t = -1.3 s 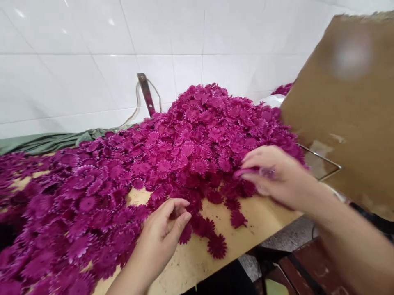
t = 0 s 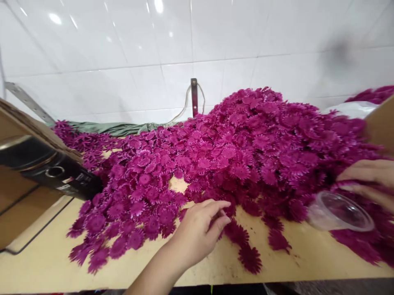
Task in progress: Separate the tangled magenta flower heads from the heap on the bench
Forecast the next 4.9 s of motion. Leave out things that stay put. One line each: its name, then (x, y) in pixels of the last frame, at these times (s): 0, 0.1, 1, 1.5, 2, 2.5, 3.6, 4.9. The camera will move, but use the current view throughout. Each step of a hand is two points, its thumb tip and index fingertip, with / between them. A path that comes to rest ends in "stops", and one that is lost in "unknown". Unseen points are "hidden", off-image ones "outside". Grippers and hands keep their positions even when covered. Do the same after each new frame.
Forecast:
small stack of magenta flower heads: (315, 184) (316, 183) (210, 189) (206, 191) (209, 188) (209, 188) (212, 187) (207, 199)
left hand: (228, 217)/(233, 206) (238, 213)/(241, 200) (209, 186)/(205, 200) (206, 183)/(202, 199) (208, 189)/(207, 185) (202, 177)/(207, 180) (219, 186)/(217, 185) (215, 195)/(206, 197)

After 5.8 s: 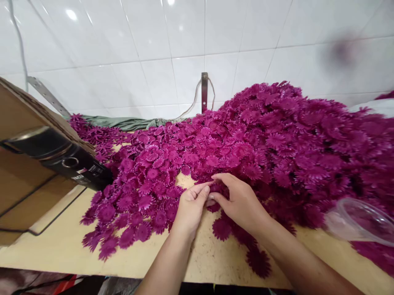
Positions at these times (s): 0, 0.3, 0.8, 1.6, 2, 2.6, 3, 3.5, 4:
small stack of magenta flower heads: (214, 188) (214, 189) (212, 192) (210, 183) (208, 183) (209, 186) (206, 187) (210, 186) (207, 184)
left hand: (216, 186)/(215, 182) (218, 189)/(216, 180) (215, 192)/(208, 181) (216, 190)/(207, 176) (212, 187)/(207, 181) (213, 188)/(206, 183) (208, 187)/(202, 183) (213, 190)/(208, 183) (215, 187)/(211, 186)
right hand: (216, 190)/(210, 181) (217, 181)/(213, 187) (240, 146)/(233, 146) (212, 171)/(213, 184) (211, 179)/(211, 175) (218, 173)/(212, 177) (226, 156)/(219, 149) (210, 189)/(202, 185) (211, 179)/(209, 188)

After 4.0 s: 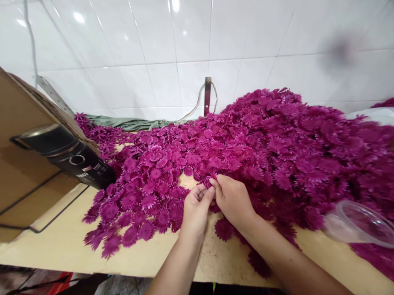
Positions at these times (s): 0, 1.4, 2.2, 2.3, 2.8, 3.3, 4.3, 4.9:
small stack of magenta flower heads: (211, 184) (209, 184) (212, 190) (214, 188) (211, 180) (207, 177) (214, 184) (217, 177)
left hand: (219, 187)/(214, 186) (215, 187)/(210, 181) (212, 183)/(212, 194) (212, 181)/(213, 194) (211, 181)/(211, 191) (207, 179)/(209, 189) (214, 185)/(215, 195) (216, 179)/(212, 192)
right hand: (214, 180)/(212, 189) (238, 144)/(236, 125) (211, 190)/(211, 187) (212, 192)/(209, 184) (214, 177)/(215, 179) (226, 151)/(227, 132) (217, 181)/(212, 185) (221, 157)/(238, 169)

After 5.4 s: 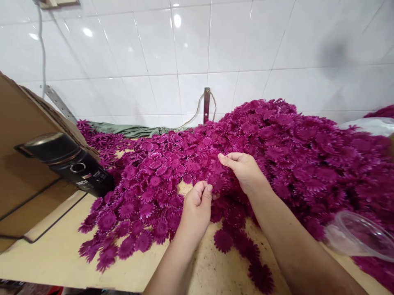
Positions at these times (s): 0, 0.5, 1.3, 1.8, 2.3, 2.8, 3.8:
small stack of magenta flower heads: (214, 184) (204, 192) (207, 197) (205, 197) (205, 194) (205, 191) (209, 192)
left hand: (215, 185)/(212, 198) (209, 194)/(208, 198) (211, 194)/(209, 202) (207, 193)/(204, 202) (209, 194)/(212, 204) (205, 189)/(206, 201) (209, 191)/(211, 204)
right hand: (215, 156)/(224, 165) (224, 159)/(226, 143) (208, 196)/(214, 199) (206, 202)/(214, 200) (205, 196)/(209, 196) (207, 171)/(208, 178) (209, 183)/(211, 187)

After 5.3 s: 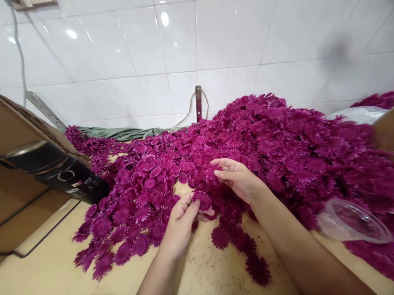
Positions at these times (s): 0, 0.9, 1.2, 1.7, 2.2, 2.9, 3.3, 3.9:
small stack of magenta flower heads: (201, 201) (187, 182) (189, 184) (187, 186) (194, 190) (196, 188) (197, 191) (198, 192)
magenta flower head: (212, 173) (212, 180) (218, 180) hidden hidden hidden hidden hidden
left hand: (206, 198)/(207, 200) (195, 180)/(188, 183) (198, 181)/(191, 182) (195, 183)/(190, 184) (202, 186)/(196, 192) (201, 184)/(199, 196) (197, 178)/(202, 203) (202, 184)/(200, 199)
right hand: (212, 173)/(212, 163) (210, 175)/(211, 169) (217, 162)/(218, 152) (205, 173)/(215, 181) (201, 173)/(218, 184) (195, 191)/(194, 181) (197, 185)/(193, 188) (226, 139)/(226, 135)

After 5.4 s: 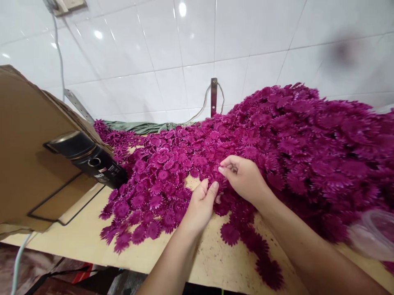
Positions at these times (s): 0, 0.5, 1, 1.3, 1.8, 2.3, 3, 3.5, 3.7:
small stack of magenta flower heads: (215, 182) (212, 191) (219, 187) (215, 193) (221, 211) (212, 188) (212, 195) (215, 188) (216, 186)
left hand: (221, 179)/(218, 195) (222, 186)/(218, 197) (226, 184)/(219, 200) (223, 192)/(217, 207) (230, 200)/(225, 213) (217, 179)/(212, 198) (219, 194)/(214, 209) (218, 186)/(214, 203) (222, 181)/(216, 194)
right hand: (218, 170)/(217, 172) (233, 157)/(230, 143) (220, 178)/(219, 184) (244, 143)/(241, 144) (241, 147)/(236, 148) (211, 190)/(207, 188) (252, 138)/(250, 132) (221, 183)/(224, 189) (223, 165)/(225, 168)

